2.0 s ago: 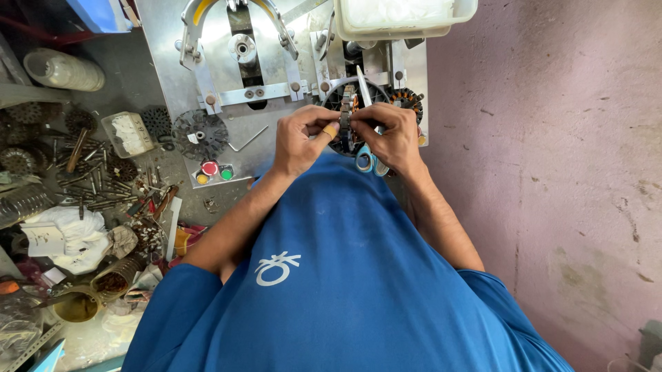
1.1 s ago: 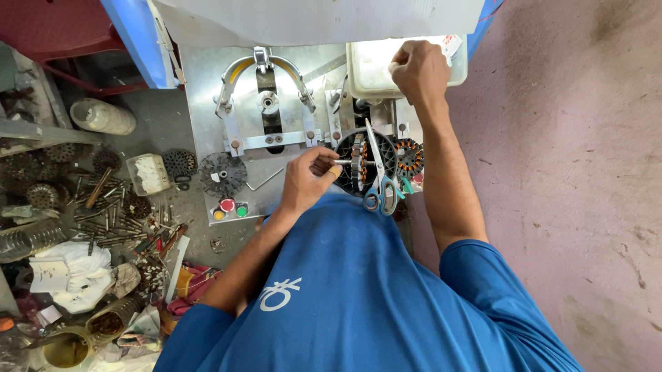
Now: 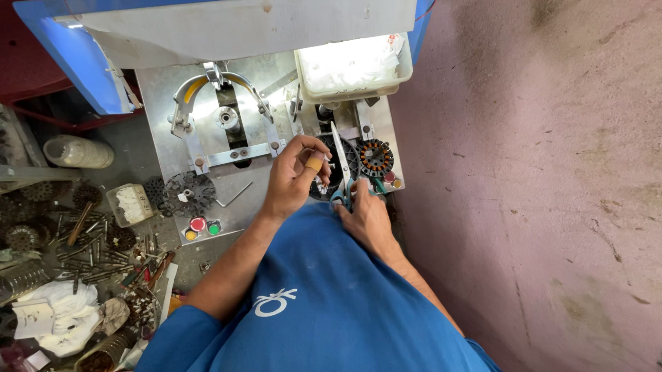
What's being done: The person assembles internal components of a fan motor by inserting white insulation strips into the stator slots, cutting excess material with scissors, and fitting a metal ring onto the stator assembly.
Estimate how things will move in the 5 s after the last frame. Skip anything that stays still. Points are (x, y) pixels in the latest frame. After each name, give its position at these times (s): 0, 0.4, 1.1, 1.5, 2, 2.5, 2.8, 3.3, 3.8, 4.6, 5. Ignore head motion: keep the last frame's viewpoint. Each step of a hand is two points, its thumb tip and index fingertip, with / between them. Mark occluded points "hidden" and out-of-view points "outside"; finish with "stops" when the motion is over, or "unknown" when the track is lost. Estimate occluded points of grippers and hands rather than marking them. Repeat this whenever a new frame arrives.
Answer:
teal-handled scissors: (346, 174) (369, 186) (342, 195) (343, 193) (344, 171) stops
copper-wound stator with shaft: (324, 182) (324, 182) (324, 182) (324, 182) (324, 182) (324, 182) (324, 182) (324, 182) (324, 159) stops
white insulation strip: (326, 158) (318, 141) (317, 134) (317, 137) (315, 145) (328, 188) (338, 174) (335, 175) (334, 153) (328, 159) (325, 161)
left hand: (321, 154)/(326, 153) (320, 146)/(321, 136) (318, 138)/(317, 129) (317, 140)/(317, 131) (316, 143)/(311, 138) (328, 184)/(334, 168) (333, 178)/(332, 171) (329, 181)/(329, 177) (333, 183)/(322, 131) (339, 188)/(324, 140) (320, 178)/(312, 148)
right hand: (337, 206)/(354, 192) (357, 223)/(357, 211) (338, 227)/(341, 214) (341, 228)/(345, 216) (349, 194)/(360, 180) (332, 193)/(329, 185) (347, 174)/(346, 168) (338, 180)/(341, 175) (339, 159)/(339, 147) (328, 167)/(324, 158) (329, 170)/(329, 152)

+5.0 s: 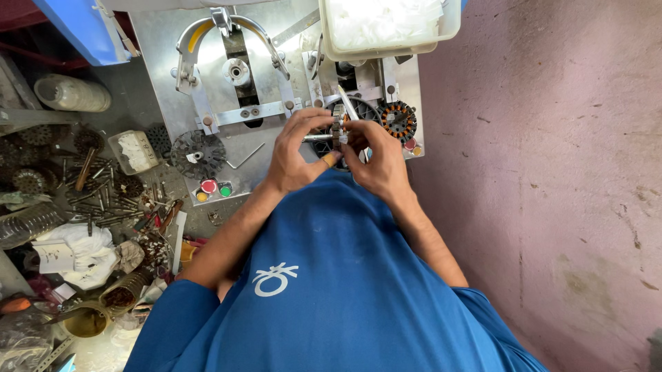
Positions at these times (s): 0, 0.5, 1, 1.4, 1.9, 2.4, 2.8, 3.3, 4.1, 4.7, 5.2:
teal-handled scissors: (353, 116) (353, 116) (353, 116) (353, 116) (353, 116) (353, 116) (353, 116) (353, 116) (373, 141) (404, 156) (368, 170)
copper-wound stator with shaft: (338, 134) (336, 132) (334, 134) (334, 139) (336, 140) (346, 150) stops
white insulation strip: hidden hidden hidden hidden hidden (389, 54) (409, 60) (434, 69) (335, 138) (340, 110) (349, 104)
left hand: (335, 156)/(328, 122) (326, 143)/(326, 136) (324, 143)/(326, 137) (324, 142)/(323, 139) (313, 141)/(312, 135) (366, 120)/(366, 93) (392, 132)/(392, 124) (388, 134)/(375, 108) (331, 142)/(338, 128) (344, 111)/(348, 101) (355, 109)/(354, 96)
right hand: (346, 147)/(347, 127) (344, 137)/(345, 133) (341, 141)/(340, 135) (381, 15)/(378, 7) (380, 12)/(378, 6) (395, 47)/(396, 50) (403, 1)/outside (409, 58)/(415, 28) (369, 174)/(387, 160) (382, 192)/(390, 178) (358, 208)/(360, 192)

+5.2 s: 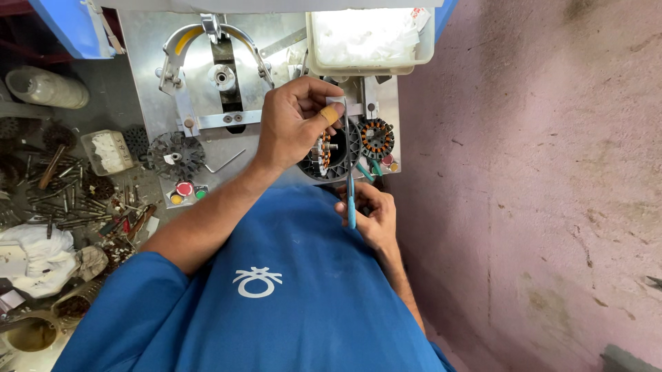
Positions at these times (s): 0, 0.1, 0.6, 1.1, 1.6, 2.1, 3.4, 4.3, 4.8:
teal-handled scissors: (349, 170) (349, 170) (346, 169) (347, 171) (354, 144) (345, 134) stops
copper-wound stator with shaft: (324, 152) (324, 152) (324, 152) (324, 152) (324, 152) (324, 152) (324, 152) (328, 139) (326, 133)
white insulation strip: (335, 102) (335, 103) (333, 105) (333, 110) (340, 130) (343, 158) (337, 150) (332, 141) (330, 137)
left hand: (340, 107)/(340, 94) (340, 107)/(340, 96) (338, 108)/(338, 99) (338, 113)/(337, 104) (343, 135)/(346, 123) (342, 157)/(357, 135) (329, 159)/(330, 155) (336, 172)/(330, 111) (325, 155)/(321, 111)
right hand: (337, 206)/(340, 191) (335, 206)/(339, 190) (333, 206)/(337, 191) (336, 209)/(339, 194) (348, 172)/(359, 158) (349, 167)/(350, 162) (340, 154)/(342, 143) (338, 137)/(337, 129) (331, 144)/(333, 127)

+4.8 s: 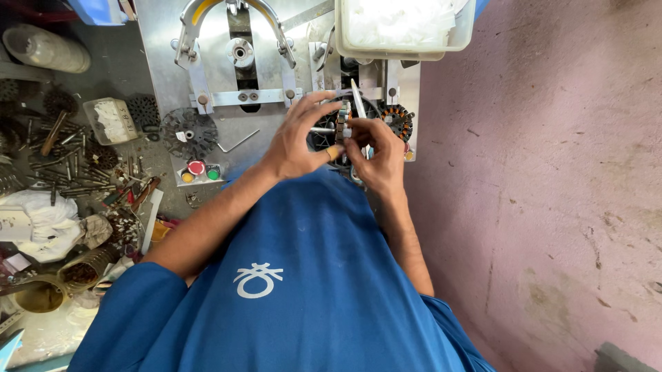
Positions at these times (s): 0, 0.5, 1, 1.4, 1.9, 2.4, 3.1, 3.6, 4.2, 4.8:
teal-handled scissors: (362, 116) (362, 116) (362, 116) (362, 116) (362, 116) (362, 116) (377, 153) (372, 179) (359, 180) (362, 180)
copper-wound stator with shaft: (343, 129) (336, 132) (342, 130) (341, 140) (340, 145) (347, 144) (358, 143) stops
white insulation strip: hidden hidden hidden hidden hidden (347, 123) (344, 134) (348, 108) stops
left hand: (339, 150)/(338, 104) (327, 137)/(330, 124) (332, 135)/(333, 128) (328, 137)/(326, 133) (317, 139)/(315, 135) (342, 134)/(353, 129) (347, 135)/(354, 127) (351, 112)/(356, 99) (347, 109)/(350, 97) (347, 111)/(350, 99)
right hand: (347, 139)/(350, 122) (348, 134)/(349, 129) (350, 135)/(350, 130) (385, 47)/(387, 39) (399, 26)/(391, 22) (358, 122)/(361, 114) (355, 180)/(373, 175) (354, 210)/(358, 193) (344, 206)/(349, 191) (349, 204)/(353, 192)

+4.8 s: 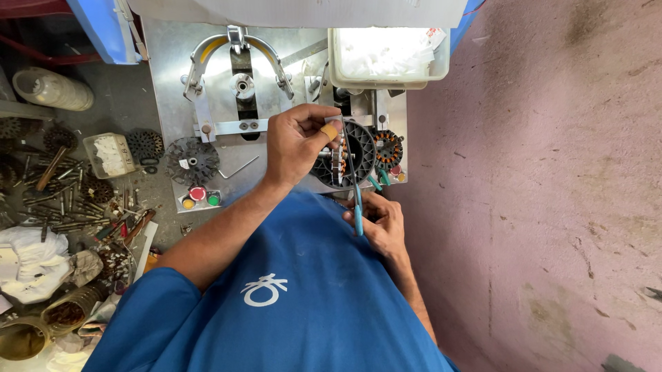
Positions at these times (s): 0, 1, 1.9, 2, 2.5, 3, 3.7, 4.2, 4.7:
teal-handled scissors: (354, 181) (385, 131) stops
copper-wound stator with shaft: (338, 157) (338, 157) (338, 157) (338, 157) (351, 147) (349, 142) (344, 147) (342, 149) (341, 153)
white insulation strip: (334, 121) (358, 165) (348, 163) (355, 149) (351, 147) (347, 146) (339, 148) hidden hidden
left hand: (338, 123)/(340, 113) (354, 165)/(352, 158) (342, 168)/(341, 164) (350, 164)/(350, 147) (352, 178)/(351, 125) (340, 164)/(345, 122) (329, 152)/(332, 146) (329, 153)/(329, 150) (328, 152)/(325, 146)
right hand: (344, 214)/(348, 203) (363, 168)/(363, 165) (349, 165)/(352, 153) (355, 156)/(359, 145) (352, 146)/(351, 138) (350, 155)/(354, 139) (345, 151)/(345, 146) (345, 154)/(344, 149) (377, 50)/(378, 37)

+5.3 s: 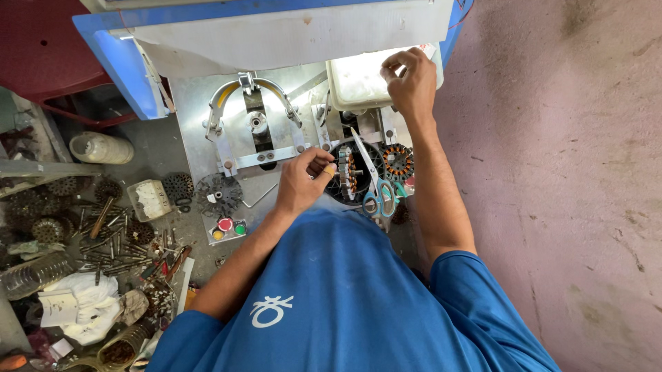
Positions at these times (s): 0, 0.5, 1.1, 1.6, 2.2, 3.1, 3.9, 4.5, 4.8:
teal-handled scissors: (373, 177) (373, 177) (373, 172) (378, 177) (362, 188) (359, 191) (372, 173) (362, 162) (362, 162)
white insulation strip: hidden (394, 75) (354, 169) (348, 149) (342, 130) (340, 133) (356, 160) (366, 172) (363, 171)
left hand: (333, 166)/(331, 160) (346, 155)/(343, 148) (356, 174)/(358, 163) (356, 154)/(357, 147) (343, 137)/(342, 127) (339, 137)/(338, 129) (354, 162)/(356, 155) (362, 170)/(359, 167) (359, 173)/(358, 169)
right hand: (385, 70)/(386, 67) (400, 74)/(404, 75) (375, 192)/(380, 181) (371, 200)/(386, 191) (359, 224)/(358, 210) (354, 224)/(357, 212) (368, 198)/(374, 181) (373, 174)/(374, 169) (369, 175)/(370, 170)

